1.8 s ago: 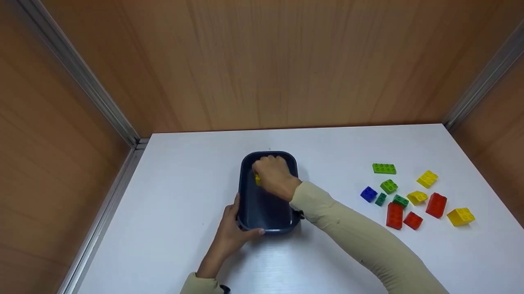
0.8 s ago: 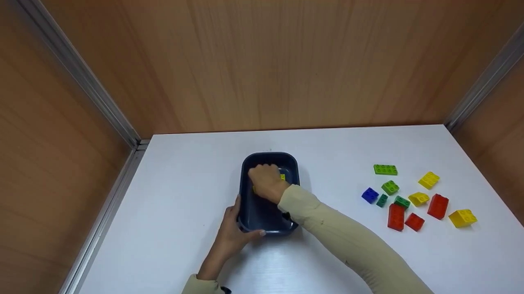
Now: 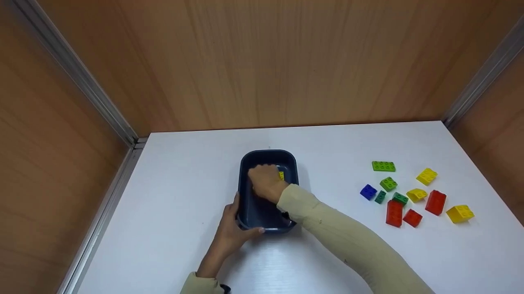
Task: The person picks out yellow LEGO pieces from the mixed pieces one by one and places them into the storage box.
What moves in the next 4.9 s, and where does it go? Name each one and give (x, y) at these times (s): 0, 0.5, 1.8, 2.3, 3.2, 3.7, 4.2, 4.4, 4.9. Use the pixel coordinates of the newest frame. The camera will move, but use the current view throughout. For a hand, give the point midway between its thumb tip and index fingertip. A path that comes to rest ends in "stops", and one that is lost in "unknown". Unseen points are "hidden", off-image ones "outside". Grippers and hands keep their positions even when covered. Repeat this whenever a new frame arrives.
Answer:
right hand: (250, 183) (259, 177) (315, 171) (344, 175) (373, 186) (393, 190) (407, 193) (410, 194) (413, 197)

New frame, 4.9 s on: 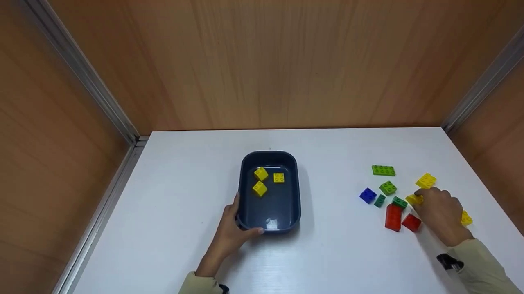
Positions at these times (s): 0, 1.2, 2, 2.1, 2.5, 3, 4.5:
small yellow curved LEGO brick: (415, 199) (409, 193) (388, 188) (386, 187) (370, 182) (350, 178) (306, 175)
right hand: (412, 202) (406, 194) (386, 190) (381, 188) (367, 183) (350, 179) (304, 175)

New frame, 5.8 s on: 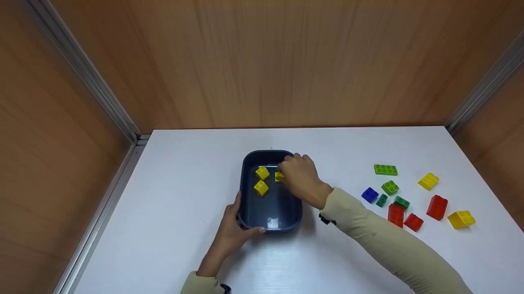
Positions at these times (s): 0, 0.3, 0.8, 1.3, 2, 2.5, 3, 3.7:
right hand: (277, 175) (274, 178) (271, 179) (270, 179) (269, 178) (269, 182) (268, 184) unknown

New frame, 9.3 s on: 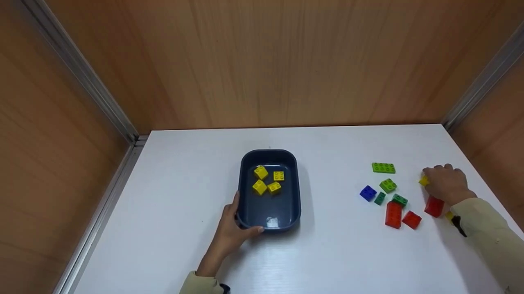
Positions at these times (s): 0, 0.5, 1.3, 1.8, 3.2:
yellow rectangular LEGO brick: (424, 180) (422, 178) (395, 165) (374, 161) hidden
right hand: (425, 184) (422, 181) (393, 164) (371, 161) unknown

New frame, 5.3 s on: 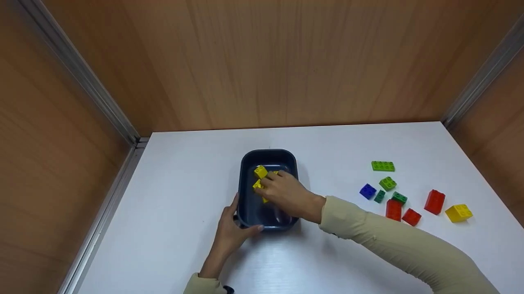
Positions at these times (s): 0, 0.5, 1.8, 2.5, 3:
yellow rectangular LEGO brick: (264, 196) (261, 204) (259, 212) (260, 209) (261, 207)
right hand: (258, 196) (256, 205) (253, 207) (254, 209) unknown

